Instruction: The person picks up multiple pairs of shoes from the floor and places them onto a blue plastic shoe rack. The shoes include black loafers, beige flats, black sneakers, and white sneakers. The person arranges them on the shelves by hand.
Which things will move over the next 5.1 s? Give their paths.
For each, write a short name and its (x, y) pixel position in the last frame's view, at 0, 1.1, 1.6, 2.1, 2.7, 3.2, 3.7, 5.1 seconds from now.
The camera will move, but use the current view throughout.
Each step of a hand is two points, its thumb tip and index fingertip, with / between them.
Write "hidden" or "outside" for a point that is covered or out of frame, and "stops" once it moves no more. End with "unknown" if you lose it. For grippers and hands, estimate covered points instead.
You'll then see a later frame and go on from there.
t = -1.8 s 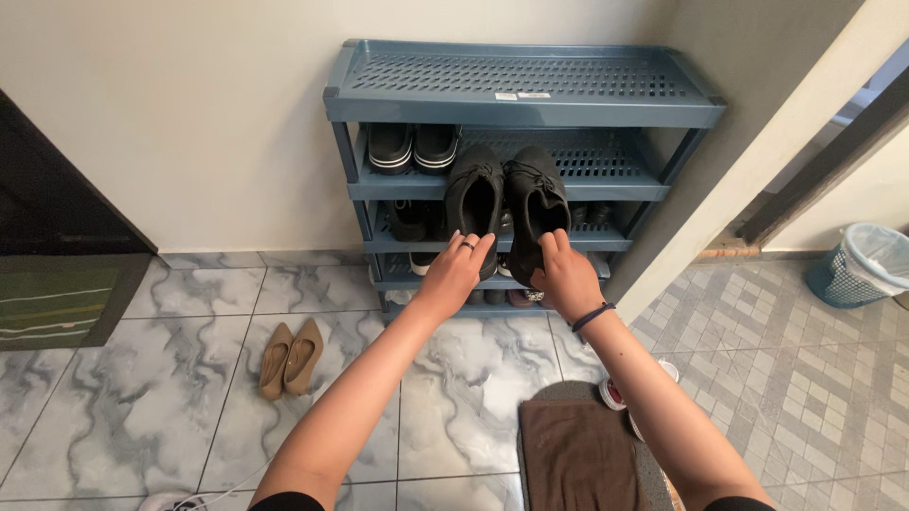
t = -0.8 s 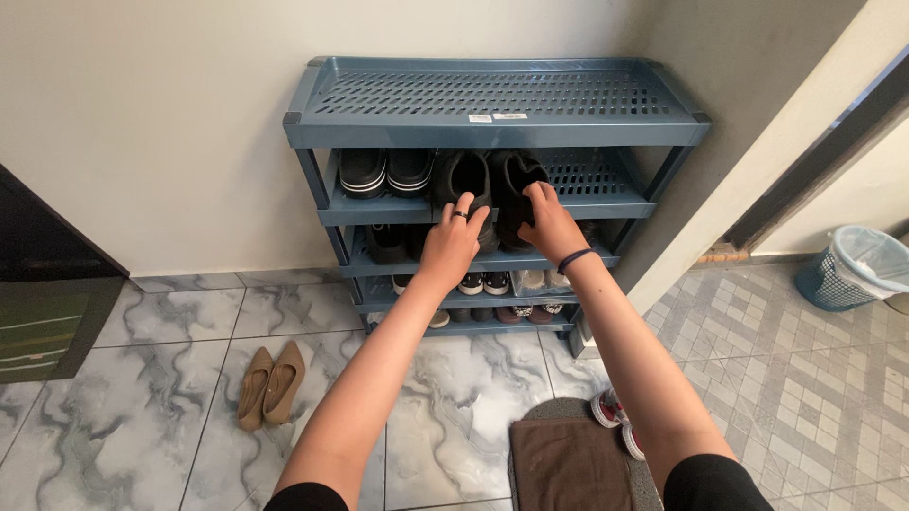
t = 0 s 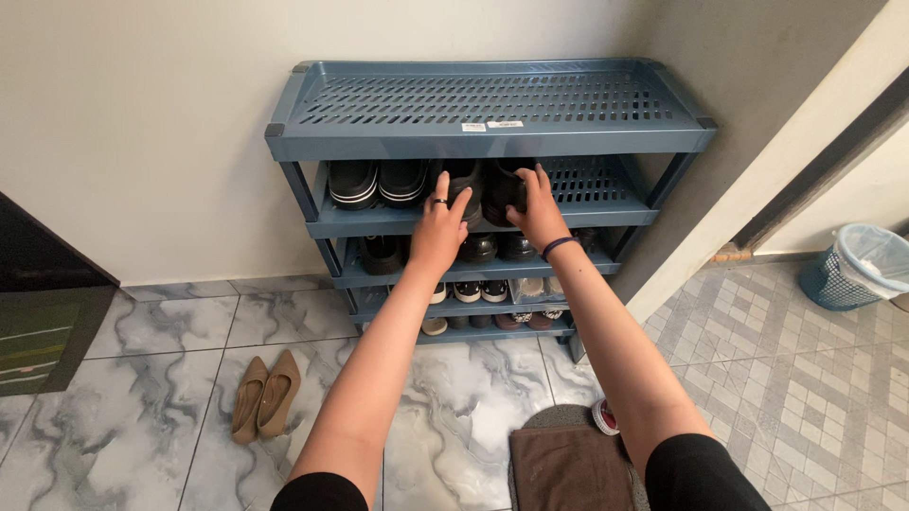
left hand: (465, 228)/(468, 191) (473, 215)/(479, 174) (471, 213)/(478, 172) (467, 211)/(478, 173) (526, 256)/(523, 240) (599, 283)/(597, 271) (674, 343)/(677, 333) (621, 427)/(631, 407)
right hand: (508, 210)/(518, 171) (507, 208)/(532, 165) (508, 209)/(532, 167) (509, 228)/(533, 175) (549, 270)/(567, 233) (643, 311)/(662, 284) (723, 392)/(744, 374) (689, 476)/(695, 469)

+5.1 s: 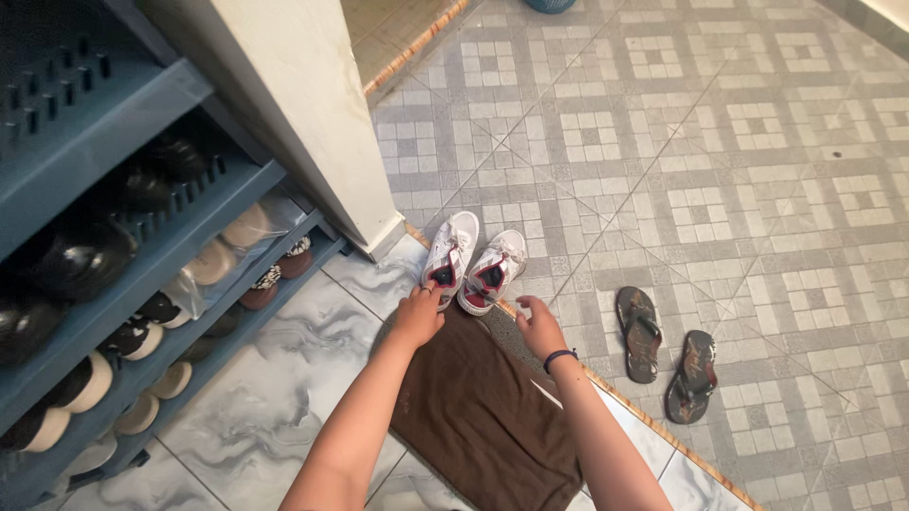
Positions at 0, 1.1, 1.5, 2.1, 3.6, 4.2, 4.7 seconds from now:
white and red sneaker: (449, 257) (447, 255) (441, 259) (423, 300) (315, 312) (251, 279) (181, 225)
white and red sneaker: (493, 271) (501, 267) (492, 272) (502, 300) (412, 274) (352, 239) (301, 170)
left hand: (441, 317)/(439, 289) (431, 326)/(432, 315) (426, 327)/(428, 322) (419, 344)/(419, 328) (269, 410)/(255, 379) outside outside
right hand: (518, 315)/(521, 302) (481, 308)/(481, 295) (484, 314)/(494, 293) (496, 322)/(507, 306) (400, 350)/(395, 323) (339, 421)/(336, 396) (267, 439)/(256, 419)

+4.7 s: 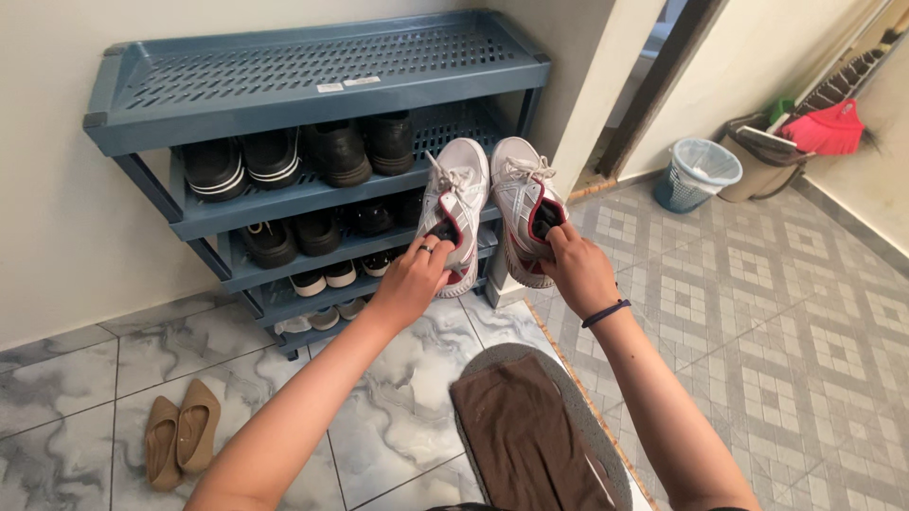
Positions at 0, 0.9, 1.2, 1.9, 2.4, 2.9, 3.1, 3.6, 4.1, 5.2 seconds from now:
white and red sneaker: (454, 210) (444, 153) (447, 150) (447, 148) (448, 147) (453, 148) (449, 146) (451, 143) (455, 141) (447, 131)
white and red sneaker: (527, 207) (507, 173) (506, 157) (502, 155) (504, 153) (514, 149) (515, 147) (503, 143) (501, 137) (499, 124)
left hand: (449, 278)/(449, 246) (450, 194)/(448, 165) (454, 182)/(448, 153) (455, 173)/(440, 146) (456, 175)/(440, 159) (458, 171)/(441, 150) (453, 167)/(437, 144) (467, 172)/(458, 151) (460, 156)/(453, 127) (462, 177)/(464, 153)
right hand: (542, 264)/(554, 247) (530, 215)/(540, 195) (524, 196)/(532, 176) (521, 180)/(528, 160) (521, 181)/(534, 167) (541, 170)/(548, 158) (548, 163)/(551, 153) (529, 154)/(532, 146) (519, 135)/(535, 120) (496, 155)/(499, 130)

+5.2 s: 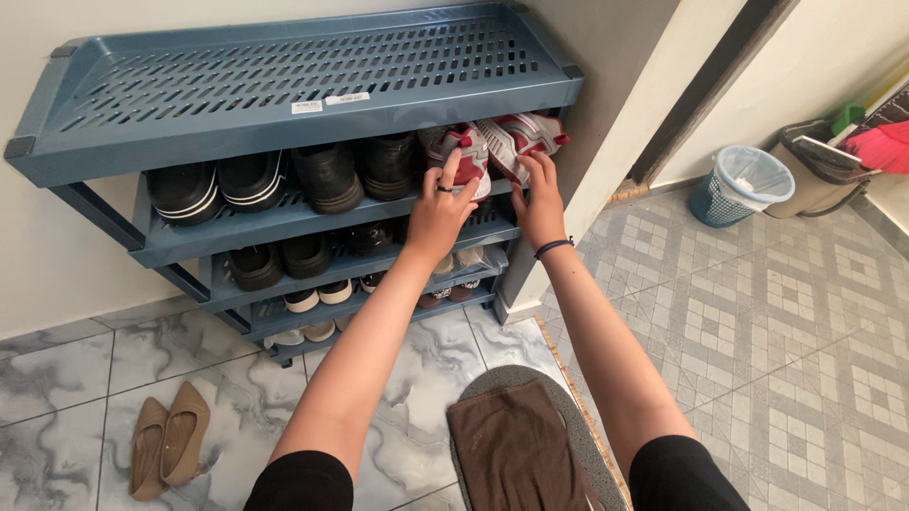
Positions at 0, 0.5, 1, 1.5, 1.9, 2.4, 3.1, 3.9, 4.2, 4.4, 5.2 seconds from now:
white and red sneaker: (459, 155) (453, 151) (452, 149) (451, 149) (451, 150) (442, 147) (442, 147) (442, 147) (442, 147) hidden hidden
white and red sneaker: (523, 143) (518, 140) (514, 139) (511, 140) (512, 140) (507, 130) (507, 130) (507, 130) hidden hidden hidden
left hand: (474, 208)/(477, 182) (471, 201)/(473, 176) (465, 195)/(466, 171) (463, 190)/(464, 167) (464, 198)/(463, 164) (435, 209)/(430, 182) (269, 304)/(260, 300) (75, 425)/(58, 417) (14, 473)/(0, 463) outside (21, 486)/(3, 476)
right hand: (515, 185)/(520, 157) (509, 187)/(514, 152) (507, 188)/(507, 147) (502, 185)/(503, 144) (503, 186)/(504, 143) (466, 218)/(472, 187) (315, 307)/(307, 283) (151, 403)/(132, 379) (95, 436)/(77, 413) (70, 454)/(49, 431) (91, 440)/(67, 423)

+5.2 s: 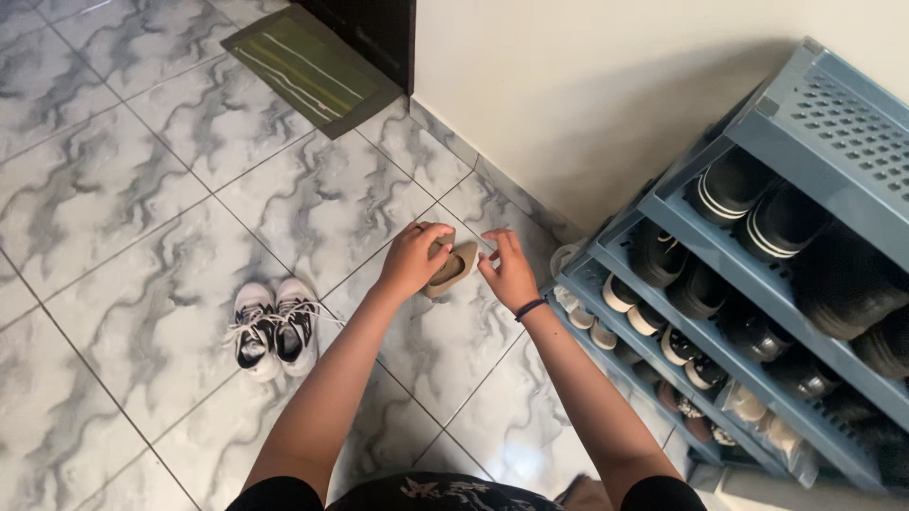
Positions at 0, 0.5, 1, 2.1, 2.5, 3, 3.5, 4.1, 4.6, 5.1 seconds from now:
beige pointed heeled shoe: (439, 248) (439, 248) (439, 248) (439, 248) (439, 248) (424, 259) (411, 276) (429, 299) (471, 208) (560, 93)
beige pointed heeled shoe: (453, 270) (453, 270) (453, 270) (453, 270) (453, 270) (447, 273) (442, 289) (463, 303) (518, 222) (617, 115)
left hand: (448, 247)/(449, 232) (433, 256)/(430, 242) (418, 247)/(415, 231) (406, 291)/(409, 267) (403, 295)/(412, 278) (404, 314)/(407, 302) (412, 330)/(408, 320) (429, 312)/(426, 290) (478, 246)/(474, 224) (550, 166)/(555, 130)
right hand: (480, 258)/(484, 236) (497, 274)/(500, 252) (469, 266)/(482, 237) (441, 300)/(449, 278) (430, 319)/(441, 300) (437, 325)/(438, 322) (437, 343)/(448, 331) (462, 323)/(473, 309) (512, 263)/(525, 240) (586, 186)/(613, 165)

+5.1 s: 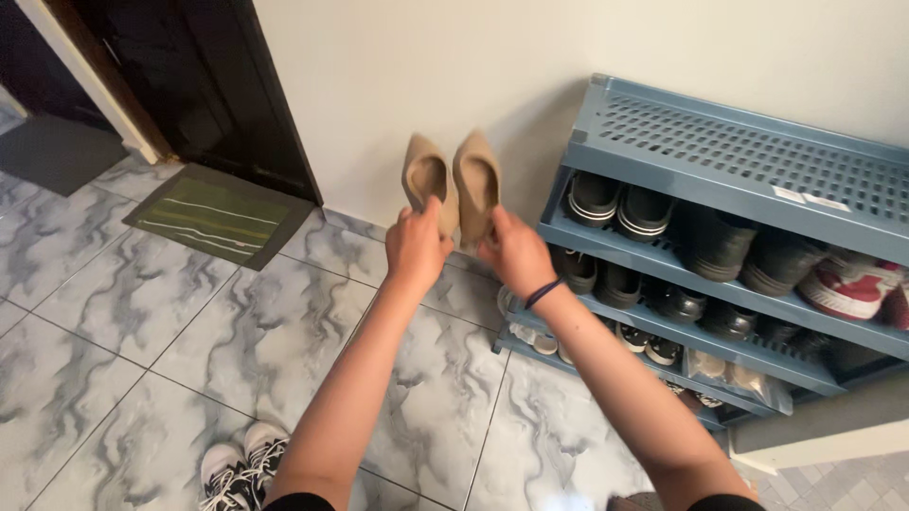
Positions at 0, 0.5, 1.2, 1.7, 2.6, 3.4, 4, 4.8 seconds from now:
beige pointed heeled shoe: (428, 182) (518, 78) (640, 119) (648, 118) (639, 104) (622, 100) stops
beige pointed heeled shoe: (477, 185) (579, 93) (686, 137) (679, 131) (668, 116) (662, 110) stops
left hand: (446, 240)/(436, 211) (524, 180)/(526, 144) (633, 184)/(640, 129) (651, 153)/(664, 89) (627, 147)/(662, 57) (606, 147)/(625, 75) (537, 186)/(539, 164) (290, 351)/(283, 346)
right hand: (481, 246)/(494, 222) (582, 181)/(605, 147) (696, 188)/(728, 150) (707, 153)/(740, 105) (666, 140)/(722, 82) (670, 152)/(734, 102) (568, 212)/(582, 188) (378, 336)/(374, 312)

